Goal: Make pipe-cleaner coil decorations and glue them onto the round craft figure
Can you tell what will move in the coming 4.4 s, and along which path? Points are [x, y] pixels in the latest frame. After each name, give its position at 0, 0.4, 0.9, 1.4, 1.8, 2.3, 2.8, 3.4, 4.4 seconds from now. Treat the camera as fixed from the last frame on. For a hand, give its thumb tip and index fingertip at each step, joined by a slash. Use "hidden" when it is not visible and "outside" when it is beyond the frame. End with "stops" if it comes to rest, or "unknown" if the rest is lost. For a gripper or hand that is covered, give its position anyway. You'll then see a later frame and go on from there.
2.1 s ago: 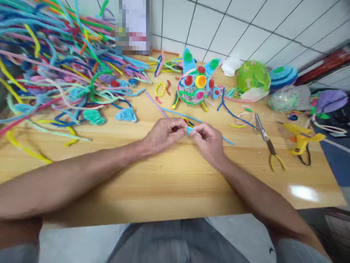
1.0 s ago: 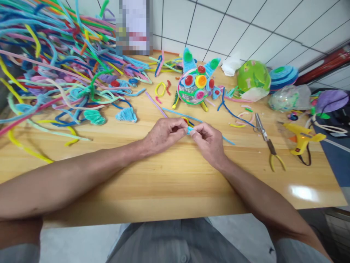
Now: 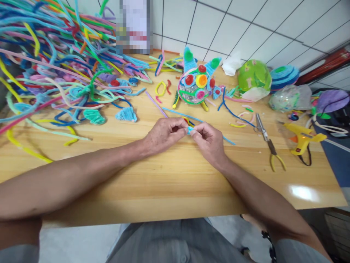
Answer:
left hand: [188, 131]/[185, 136] [188, 131]/[186, 136] [188, 131]/[185, 136] [188, 131]/[186, 136] [188, 131]/[185, 136] [182, 130]/[183, 134] stops
right hand: [191, 131]/[194, 136] [191, 131]/[194, 137] [191, 131]/[194, 137] [191, 131]/[193, 137] [192, 131]/[194, 137] [190, 132]/[190, 136] [188, 132]/[188, 136] [189, 135]/[190, 134] [188, 135]/[187, 132]

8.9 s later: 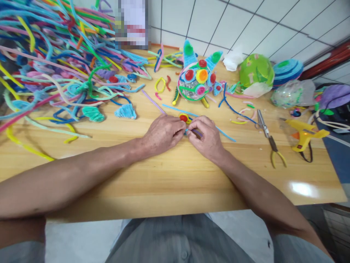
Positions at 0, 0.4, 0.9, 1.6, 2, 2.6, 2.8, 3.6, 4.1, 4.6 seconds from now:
right hand: [190, 131]/[189, 133] [190, 131]/[189, 133] [190, 131]/[189, 132] [194, 131]/[194, 130] [194, 131]/[193, 129] [193, 131]/[192, 127] [193, 131]/[192, 129] [193, 130]/[193, 125] [193, 130]/[190, 127] [192, 129]/[191, 129]

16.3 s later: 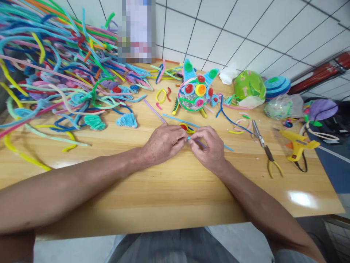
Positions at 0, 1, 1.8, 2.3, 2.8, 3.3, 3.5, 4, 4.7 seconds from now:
left hand: [184, 138]/[185, 142] [183, 137]/[184, 142] [184, 137]/[185, 140] [186, 137]/[184, 141] [188, 139]/[186, 144] [191, 140]/[186, 144] [191, 140]/[187, 143] [188, 137]/[186, 142] [189, 137]/[185, 141]

